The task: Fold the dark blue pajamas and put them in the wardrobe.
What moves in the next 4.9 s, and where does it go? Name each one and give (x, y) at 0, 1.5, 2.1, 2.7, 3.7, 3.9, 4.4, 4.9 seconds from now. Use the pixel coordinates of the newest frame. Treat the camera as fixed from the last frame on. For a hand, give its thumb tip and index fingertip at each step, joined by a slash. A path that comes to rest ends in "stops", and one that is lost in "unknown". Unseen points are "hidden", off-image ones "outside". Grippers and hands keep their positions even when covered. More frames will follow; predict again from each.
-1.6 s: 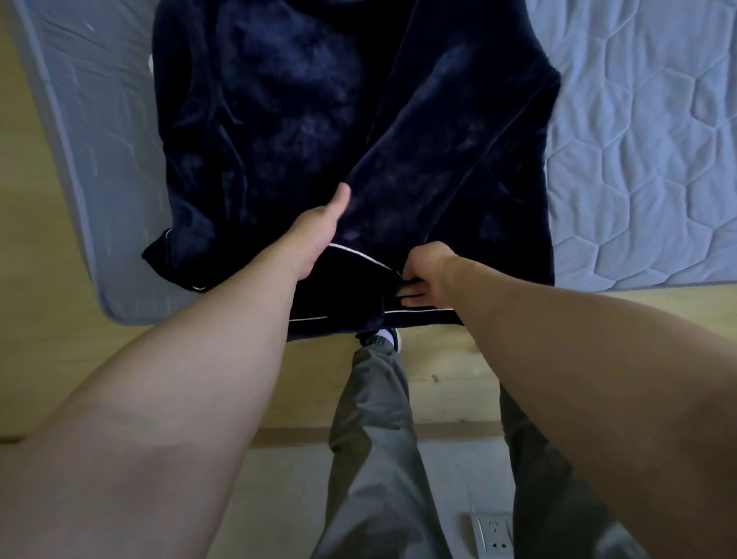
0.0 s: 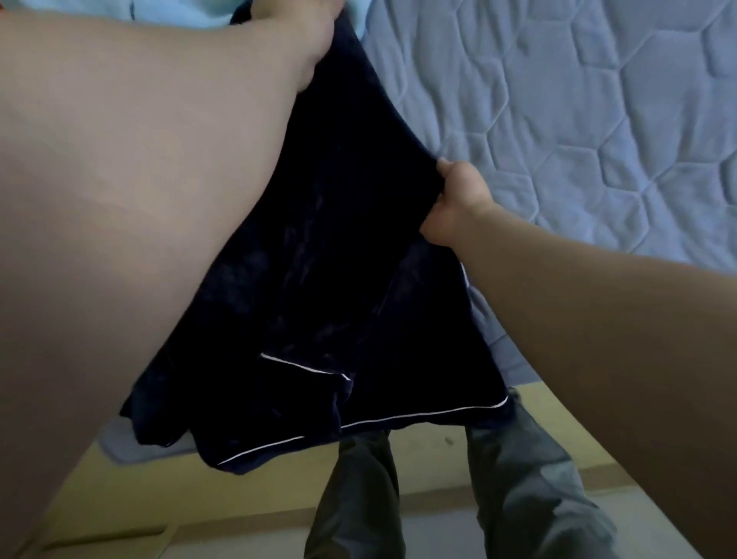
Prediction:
dark blue velvet pajama top: hidden (266, 254) (273, 247) (270, 258) (238, 281) (247, 280) (182, 317) (161, 290)

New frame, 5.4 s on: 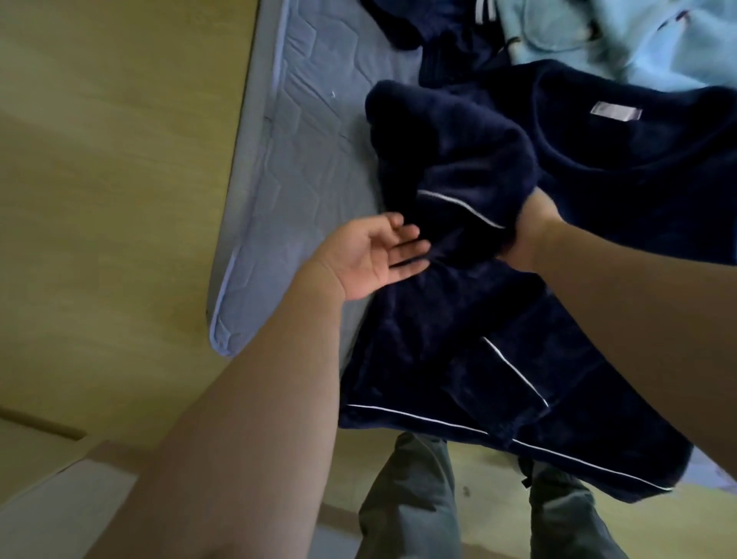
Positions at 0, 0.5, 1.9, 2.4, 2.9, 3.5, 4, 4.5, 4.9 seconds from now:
dark blue velvet pajama top: (553, 288) (564, 267) (563, 257) (547, 254) (560, 257) (564, 254) (549, 261) (572, 265) (590, 342)
left hand: (398, 246)/(399, 220) (430, 244)/(428, 255) (429, 196)/(432, 194) (419, 208)/(428, 209) (484, 252)/(467, 254) (490, 294)/(461, 297) (516, 104)/(467, 104) (452, 78)/(461, 70) (444, 242)/(445, 235)
right hand: (495, 184)/(474, 189) (449, 263)/(487, 213) (674, 353)/(675, 352) unknown

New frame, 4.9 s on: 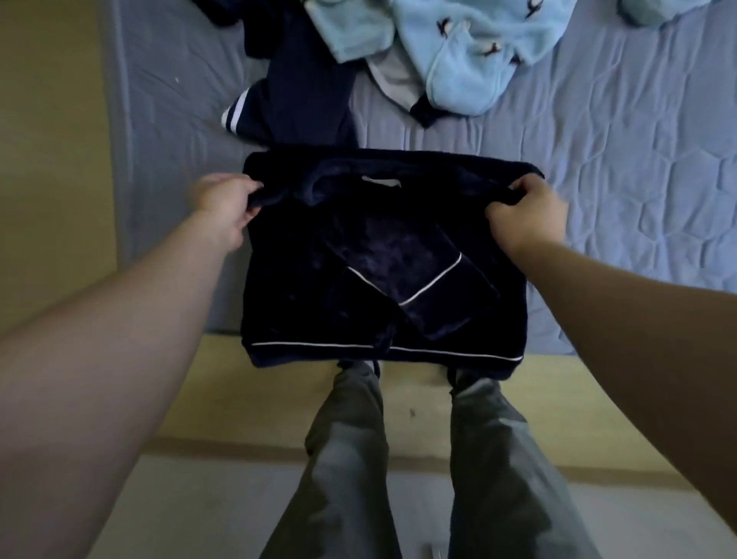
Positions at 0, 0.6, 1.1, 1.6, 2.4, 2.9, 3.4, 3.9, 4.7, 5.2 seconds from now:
dark blue velvet pajama top: (386, 242) (381, 284) (380, 290) (387, 289) (378, 199) (377, 195) (376, 204) (389, 206) (450, 214) (397, 207)
left hand: (260, 184)/(253, 178) (278, 341)/(274, 338) (277, 332)/(256, 322) (297, 242)/(300, 218) (288, 124)/(276, 80) (306, 247)/(281, 270) (274, 275)/(266, 278) (383, 247)/(379, 183) (470, 239)/(453, 182) (373, 223)/(392, 192)
right hand: (496, 207)/(502, 201) (469, 360)/(480, 343) (467, 352)/(469, 331) (481, 262)/(472, 223) (494, 133)/(507, 85) (490, 221)/(510, 242) (483, 259)/(492, 280) (495, 213)/(531, 220) (551, 216)/(558, 190) (403, 190)/(428, 146)

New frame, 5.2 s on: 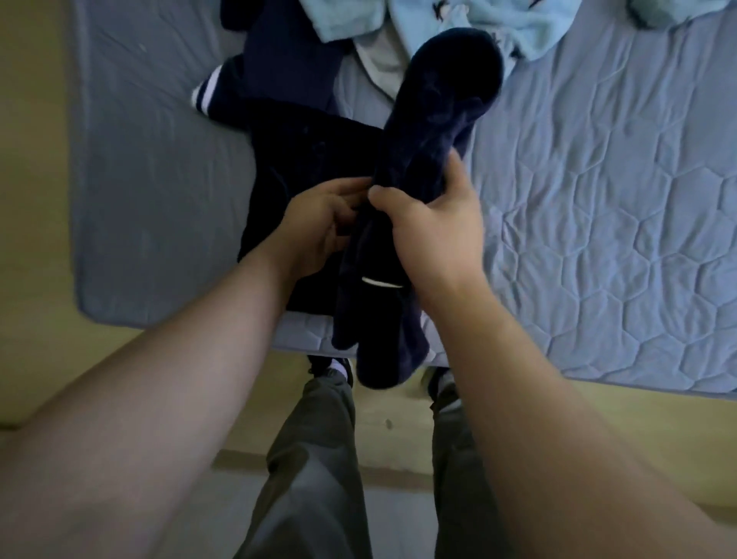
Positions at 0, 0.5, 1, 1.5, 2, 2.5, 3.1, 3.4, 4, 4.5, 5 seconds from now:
dark blue velvet pajama top: (374, 207) (300, 199) (296, 204) (326, 213) (315, 216) outside hidden hidden hidden hidden hidden
left hand: (349, 224)/(372, 191) (217, 207)/(262, 222) (272, 167)/(238, 138) (275, 127)/(255, 146) (271, 179)/(277, 218) unknown
right hand: (378, 189)/(410, 139) (230, 166)/(284, 143) (336, 145)/(365, 112) (329, 156)/(394, 135) (357, 212)/(376, 227) unknown

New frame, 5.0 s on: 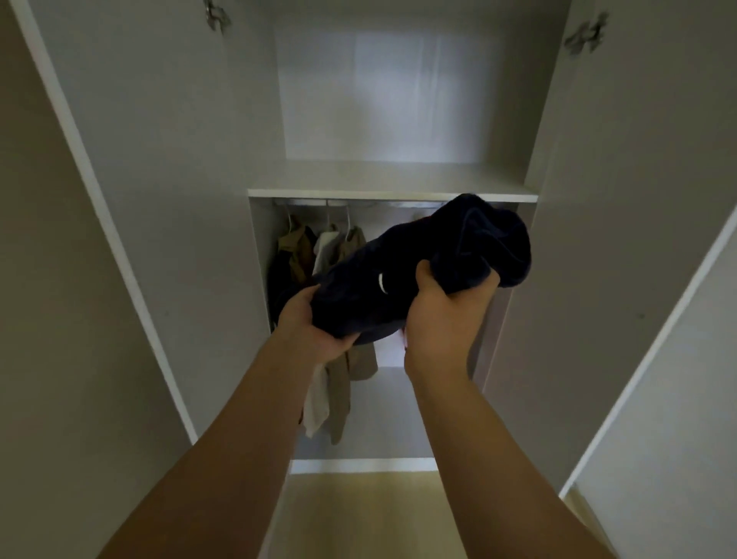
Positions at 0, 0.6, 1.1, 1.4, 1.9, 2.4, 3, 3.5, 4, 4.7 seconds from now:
dark blue velvet pajama top: (409, 267) (377, 126) (338, 117) (332, 148) (328, 153) (322, 148) (324, 144) (324, 151) (323, 154) (327, 137)
left hand: (336, 287)/(348, 285) (326, 126)/(334, 128) (305, 112)/(311, 112) (306, 141)/(288, 151) (307, 183)/(315, 141) (301, 172)/(309, 142) (304, 164)/(312, 143) (310, 136)/(308, 126) (310, 144)/(309, 140) (386, 125)/(384, 130)
right hand: (421, 260)/(464, 247) (415, 121)/(438, 123) (371, 116)/(389, 111) (362, 154)/(389, 127) (345, 172)/(345, 159) (337, 164)/(334, 157) (335, 163)/(335, 155) (325, 135)/(334, 134) (323, 142)/(332, 145) (398, 119)/(406, 117)

